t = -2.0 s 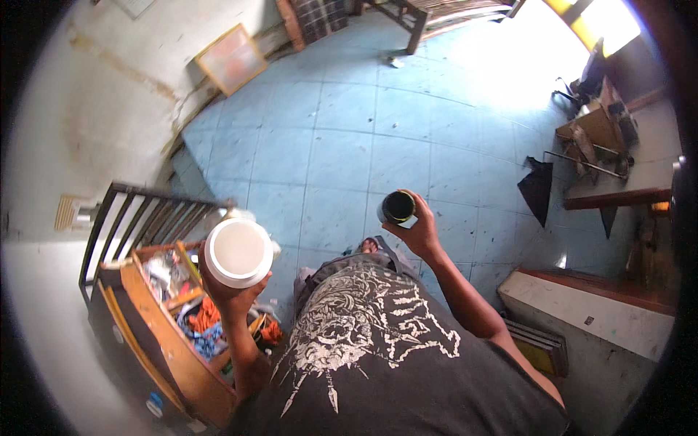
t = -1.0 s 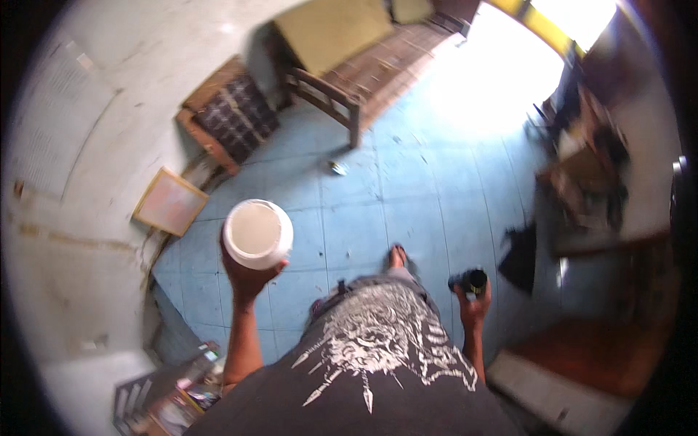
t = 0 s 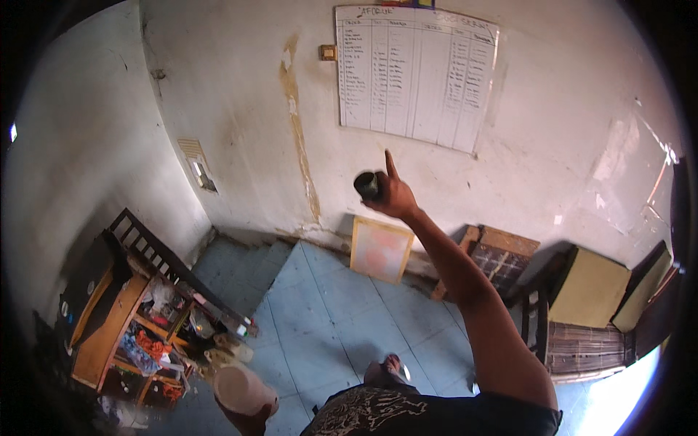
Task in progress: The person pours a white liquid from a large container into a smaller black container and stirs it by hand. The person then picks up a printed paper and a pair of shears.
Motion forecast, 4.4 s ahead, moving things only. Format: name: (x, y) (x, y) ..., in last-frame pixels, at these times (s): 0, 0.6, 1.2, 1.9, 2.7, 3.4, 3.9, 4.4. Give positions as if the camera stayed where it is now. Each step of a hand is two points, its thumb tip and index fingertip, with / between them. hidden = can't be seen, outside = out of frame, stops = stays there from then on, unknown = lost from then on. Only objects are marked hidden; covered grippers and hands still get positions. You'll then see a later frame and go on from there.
large white plastic jar: (244, 391) (232, 309) (246, 307) (221, 385) outside outside outside outside
small black container with green paint: (369, 185) (319, 75) (316, 78) (221, 296) (173, 387) (179, 417) outside outside
left hand: (263, 406)/(214, 389) (255, 292)/(215, 290) (261, 302)/(222, 309) (244, 375)/(204, 400) outside outside unknown
right hand: (366, 203)/(376, 177) (316, 84)/(324, 71) (314, 85)/(322, 76) (233, 309)/(206, 290) (186, 387)/(157, 387) (193, 421)/(166, 418) outside outside

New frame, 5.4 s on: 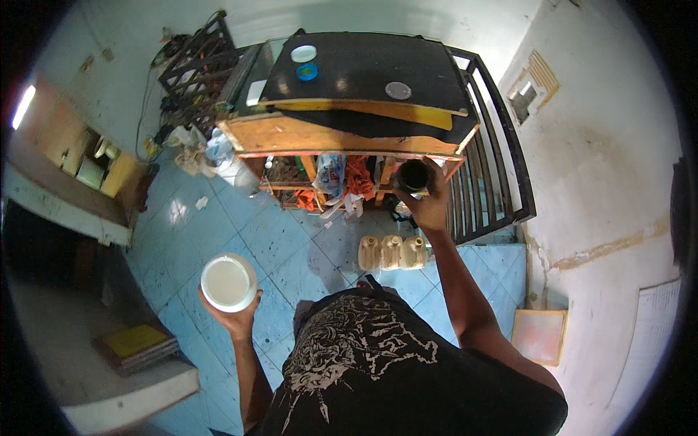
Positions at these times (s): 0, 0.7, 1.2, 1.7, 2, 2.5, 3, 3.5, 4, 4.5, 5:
large white plastic jar: (229, 283) (253, 79) (297, 48) (313, 41) (316, 41) (325, 39) (327, 37) (328, 38) (328, 35) (327, 34) (325, 28)
small black container with green paint: (413, 177) (352, 100) (341, 88) (335, 85) (331, 85) stops
left hand: (262, 292)/(202, 281) (256, 96)/(240, 54) (295, 64)/(288, 23) (312, 52)/(310, 20) (314, 50)/(312, 23) (323, 47)/(323, 25) (326, 44)/(324, 24) (326, 42)/(323, 25) (326, 41)/(321, 22) (325, 38)/(321, 20) (324, 35)/(320, 13)
right hand: (399, 190)/(424, 160) (335, 110)/(363, 89) (324, 96)/(352, 78) (318, 93)/(342, 77) stops

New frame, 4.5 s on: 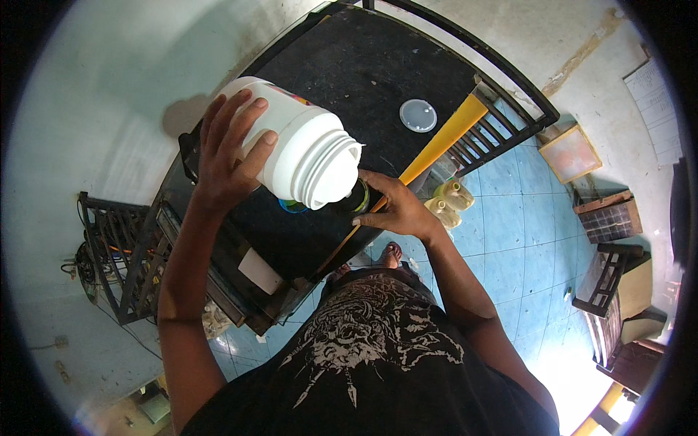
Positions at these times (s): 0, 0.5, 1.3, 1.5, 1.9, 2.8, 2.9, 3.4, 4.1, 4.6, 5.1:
large white plastic jar: (293, 142) (287, 137) (284, 136) (284, 135) (284, 135) (299, 150) (300, 152) (298, 159) (277, 186) (271, 189) (267, 189)
small black container with green paint: (352, 199) (351, 197) (351, 199) (351, 198) (351, 198) (354, 193) (356, 190) (361, 184) stops
left hand: (281, 145)/(272, 135) (280, 145)/(265, 128) (273, 142)/(260, 128) (273, 143)/(260, 128) (274, 143)/(261, 128) (291, 176)/(271, 115) (291, 180)/(273, 117) (290, 196)/(271, 118) (284, 224)/(262, 136) (283, 209)/(269, 159) (262, 195)/(271, 164)
right hand: (356, 225)/(350, 173) (357, 225)/(351, 172) (357, 225)/(350, 172) (358, 225)/(351, 171) (356, 224)/(350, 172) (357, 221)/(357, 168) (357, 219)/(360, 165) (359, 214)/(371, 161) (357, 210)/(375, 160) stops

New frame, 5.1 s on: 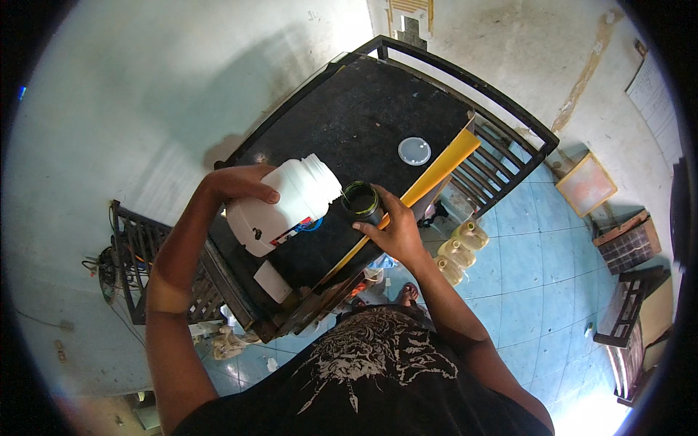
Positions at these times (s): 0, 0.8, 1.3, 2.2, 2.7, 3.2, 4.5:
large white plastic jar: (284, 204) (298, 207) (307, 202) (305, 225) (286, 251) (285, 272) (293, 282)
small black container with green paint: (362, 203) (360, 197) (354, 183) (346, 200) (356, 190) (346, 196) (346, 196)
left hand: (277, 203)/(290, 188) (279, 226)/(307, 182) (301, 245)/(297, 168) (323, 261)/(277, 195) (274, 246)/(268, 219) (285, 271)/(257, 249) (311, 312)/(273, 252)
right hand: (356, 227)/(374, 187) (355, 223)/(370, 181) (358, 213)/(372, 161) (349, 226)/(365, 174) (357, 213)/(374, 171) (375, 208)/(392, 167) (342, 290)/(276, 262)

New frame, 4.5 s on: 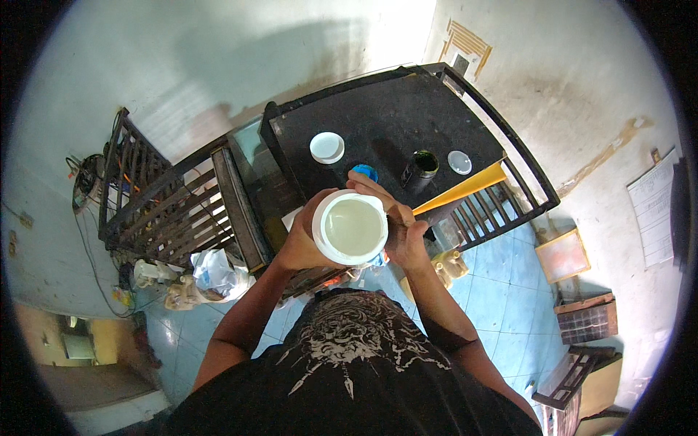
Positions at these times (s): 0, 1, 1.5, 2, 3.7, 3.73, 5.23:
large white plastic jar: (350, 227) (360, 207) (360, 189) (356, 184) (344, 180) (344, 180) (333, 171)
left hand: (355, 261)/(340, 192) (370, 249)/(343, 175) (371, 223)/(332, 166) (366, 216)/(325, 162) (350, 210)/(309, 159) (350, 210)/(308, 159) (338, 200)/(303, 152)
right hand: (436, 229)/(354, 198) (448, 221)/(383, 167) (447, 224)/(394, 162) (440, 225)/(393, 160) (403, 185)/(356, 168) (387, 195)/(357, 171) (442, 195)/(378, 168)

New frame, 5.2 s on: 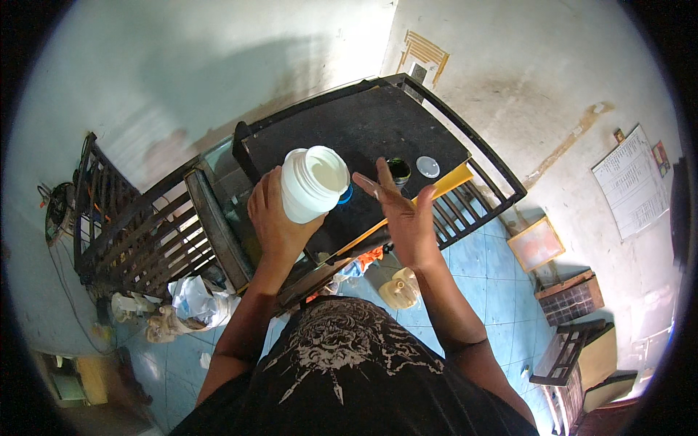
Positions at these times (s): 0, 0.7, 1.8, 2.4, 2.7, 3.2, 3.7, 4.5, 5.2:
large white plastic jar: (313, 184) (312, 185) (249, 211) (257, 219) (266, 215) (271, 212) (279, 210) (335, 217) (333, 209)
translucent round inner lid: (428, 167) (428, 167) (428, 167) (425, 167) (424, 169) (424, 182) (422, 183) (432, 177) (331, 191)
left hand: (319, 212)/(284, 167) (319, 215)/(283, 166) (279, 234)/(229, 209) (280, 242)/(228, 215) (290, 239)/(238, 212) (288, 235)/(242, 210) (302, 232)/(252, 204) (354, 241)/(306, 197) (356, 234)/(309, 193)
right hand: (424, 195)/(359, 177) (380, 233)/(361, 175) (337, 208)/(357, 166) (415, 175)/(447, 151) (414, 177)/(442, 150) (427, 186)/(448, 164) (436, 190)/(438, 188) (451, 195)/(469, 167) (363, 217)/(339, 191)

